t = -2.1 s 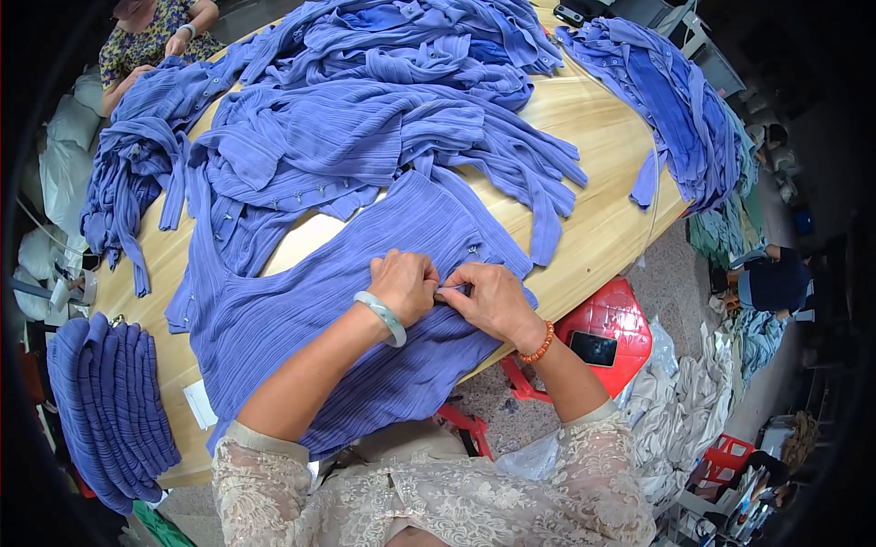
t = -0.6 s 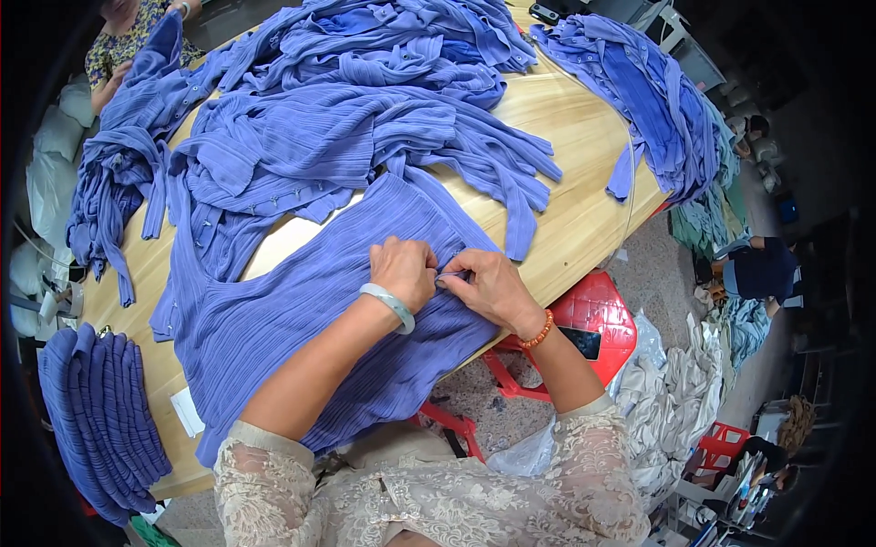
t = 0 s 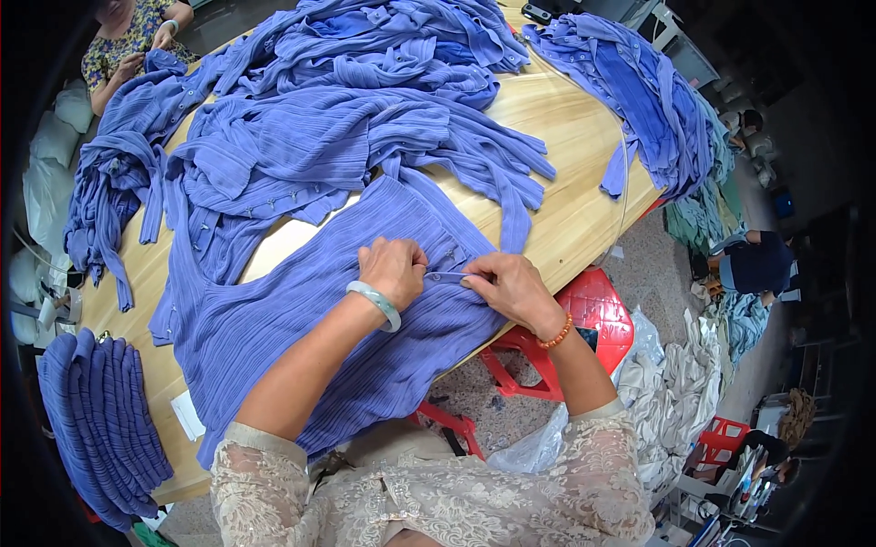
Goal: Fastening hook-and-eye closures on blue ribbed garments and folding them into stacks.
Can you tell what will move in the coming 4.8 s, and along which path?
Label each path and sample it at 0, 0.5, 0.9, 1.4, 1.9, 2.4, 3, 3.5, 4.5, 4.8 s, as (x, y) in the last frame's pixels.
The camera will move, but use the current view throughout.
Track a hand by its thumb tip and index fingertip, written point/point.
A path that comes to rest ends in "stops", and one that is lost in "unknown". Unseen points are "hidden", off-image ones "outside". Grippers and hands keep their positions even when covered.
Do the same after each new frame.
blue ribbed hook-and-eye cardigan: (333, 312) (336, 306) (336, 307) (319, 331) (307, 351) (294, 357) (313, 333) (302, 358) (312, 339) (324, 335)
left hand: (422, 271)/(422, 273) (446, 258)/(445, 254) (446, 260)/(446, 259) (428, 327)/(424, 289) (314, 456)/(258, 417) (301, 451)/(247, 401) (305, 478)/(306, 461) (300, 463)/(300, 452) (229, 444)/(214, 426) (347, 442)/(324, 410)
right hand: (464, 280)/(472, 272) (462, 268)/(470, 265) (460, 264)/(472, 263) (466, 253)/(465, 235) (430, 283)/(422, 241) (430, 271)/(420, 235) (410, 409)/(399, 386) (448, 444)/(455, 442) (462, 261)/(467, 256) (470, 370)/(477, 357)

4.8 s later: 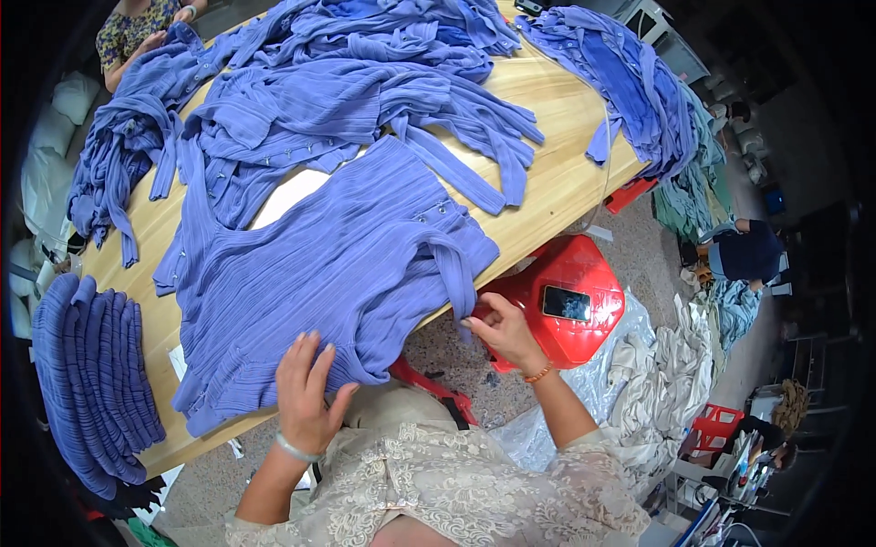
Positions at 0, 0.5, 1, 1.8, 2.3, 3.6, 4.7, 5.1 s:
blue ribbed hook-and-eye cardigan: (328, 280) (325, 272) (318, 279) (336, 284) (318, 285) (293, 294) (269, 281) (246, 293)
left hand: (348, 388)/(327, 350) (374, 380)/(349, 323) (374, 384)/(355, 326) unknown
right hand: (468, 319)/(474, 308) (444, 317)/(448, 311) (569, 246)/(562, 217) (551, 142)/(548, 122) (451, 285)/(433, 279) (268, 126)/(269, 105) (265, 23)/(259, 20) outside

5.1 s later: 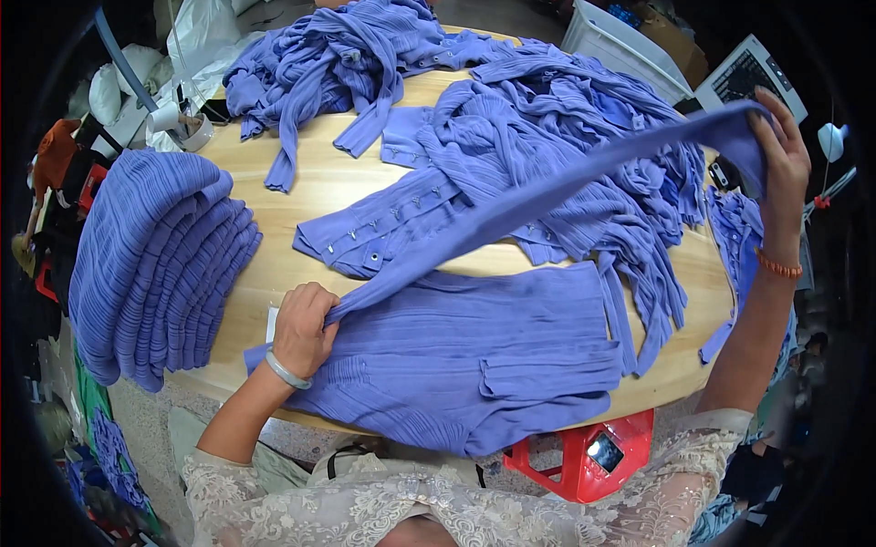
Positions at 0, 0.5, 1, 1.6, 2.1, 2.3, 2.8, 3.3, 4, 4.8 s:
blue ribbed hook-and-eye cardigan: (452, 356) (467, 366) (487, 368) (475, 353) (482, 355) (466, 359) (432, 367) (456, 364) (556, 352) (556, 349)
left hand: (336, 317)/(334, 305) (345, 358)/(353, 340) (409, 367)/(425, 331) (423, 369)/(443, 356) (402, 402)/(417, 377) (356, 400)/(362, 371) (286, 386)/(252, 346) (286, 383)/(281, 361) (481, 409)/(500, 358) (474, 346)/(470, 323)
right hand: (759, 117)/(759, 92) (733, 298)/(740, 268) (771, 263)/(764, 246) (735, 288)/(737, 277) (521, 343)/(508, 337) (488, 357)/(481, 334) (502, 361)/(508, 326) (315, 398)/(292, 347) (630, 318)/(622, 301) (508, 412)/(550, 368)

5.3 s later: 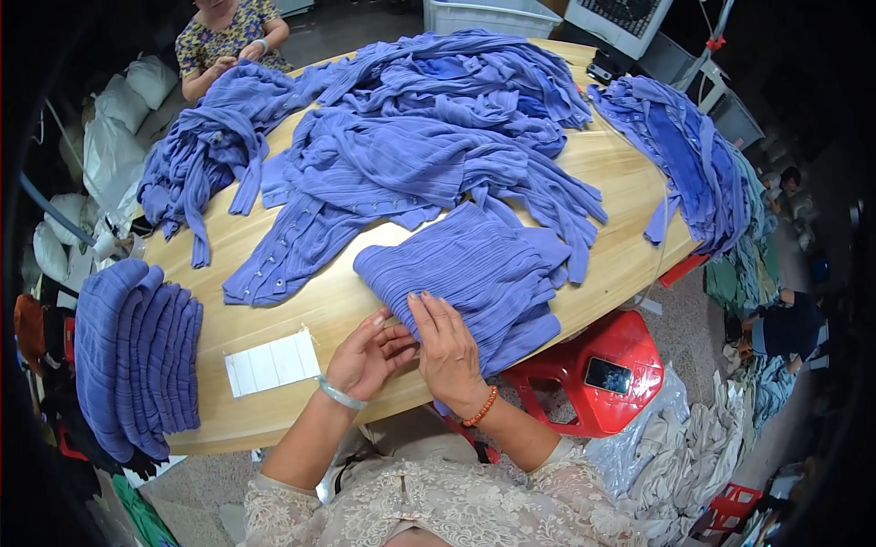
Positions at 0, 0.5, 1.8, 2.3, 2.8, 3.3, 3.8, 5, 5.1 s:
blue ribbed hook-and-eye cardigan: (468, 284) (436, 333) (84, 345) (83, 347) (103, 344) (102, 336) (102, 321) stops
blue ribbed hook-and-eye cardigan: (328, 222) (328, 222) (328, 222) (328, 222) (328, 222) (328, 222) (328, 222) (322, 243) (320, 279)
blue ribbed hook-and-eye cardigan: (404, 161) (404, 161) (404, 161) (404, 161) (404, 161) (404, 161) (404, 161) (373, 137) (354, 141)
left hand: (378, 318)/(393, 313) (463, 394)/(461, 368) (93, 320)/(83, 316) (80, 334)/(68, 316) (79, 404)/(88, 394) (99, 397)/(85, 381) (149, 394)/(128, 363) (261, 310)/(271, 300) (245, 325)/(251, 317)
right hand: (432, 333)/(419, 295) (460, 400)/(420, 373) (111, 347)/(72, 339) (107, 299)/(84, 316) (131, 300)/(92, 294) (141, 279)/(113, 280) (360, 223)/(353, 193) (408, 107)/(408, 104) (370, 148)/(371, 115)

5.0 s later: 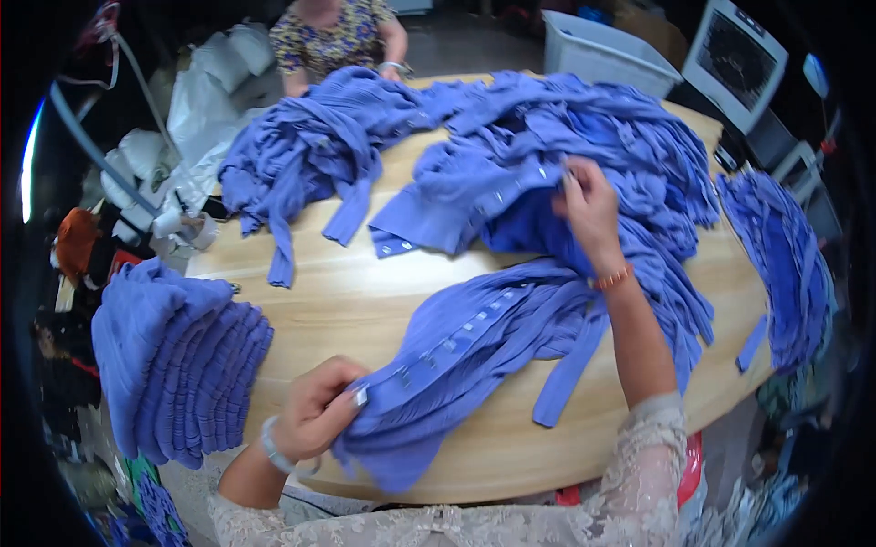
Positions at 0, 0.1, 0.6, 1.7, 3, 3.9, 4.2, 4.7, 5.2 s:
blue ribbed hook-and-eye cardigan: (458, 356) (453, 406) (400, 470) outside (448, 545) outside outside (462, 370) (427, 363)
blue ribbed hook-and-eye cardigan: (513, 198) (501, 206) (542, 247) (542, 247) (542, 247) (542, 247) (542, 247) hidden hidden
left hand: (358, 395)/(371, 384) (337, 410)/(344, 401) (282, 502)/(278, 488) (161, 416)/(186, 384) (380, 495)/(386, 483) outside outside (293, 354)/(308, 347) (288, 397)/(276, 363)
right hand: (562, 176)/(560, 170) (518, 221)/(524, 178) (518, 408)/(502, 394) (658, 506)/(658, 504) outside (614, 535)/(618, 521) unknown

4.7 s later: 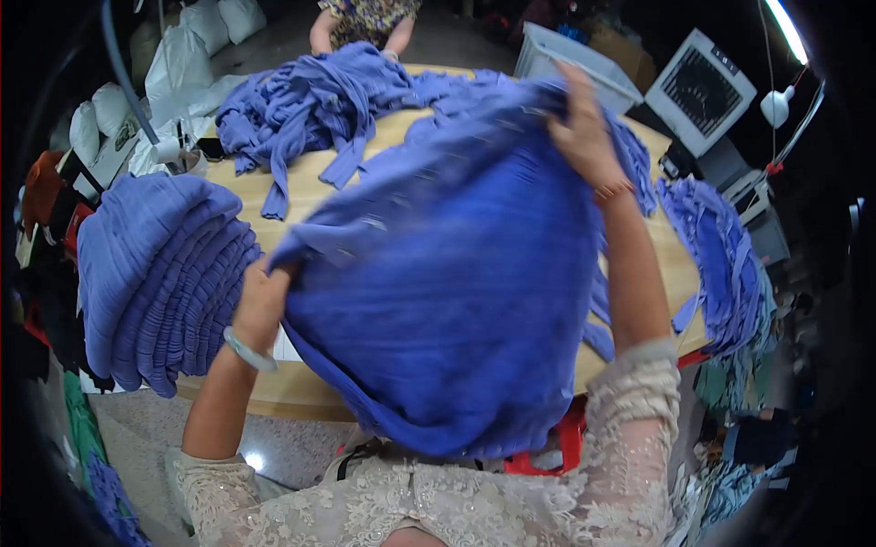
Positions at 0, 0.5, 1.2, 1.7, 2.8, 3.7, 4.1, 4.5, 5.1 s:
blue ribbed hook-and-eye cardigan: (445, 280) (404, 292) (411, 287) (419, 285) (409, 262) (418, 264) (431, 294) (421, 285) (428, 275)
left hand: (296, 263)/(308, 259) (265, 329)/(258, 293) (309, 397)/(315, 377) (277, 380)/(286, 377) (349, 380)/(360, 362) (316, 405)/(330, 399) (302, 427)/(317, 419) (288, 334)/(293, 310) (322, 290)/(316, 266)
right hand: (550, 116)/(559, 69) (482, 332)/(478, 302) (514, 414)/(510, 393) (555, 389)/(544, 381) (533, 377)/(538, 359) (536, 318)/(530, 312) (540, 376)/(542, 368) (517, 274)/(523, 269) (531, 217)/(533, 219)

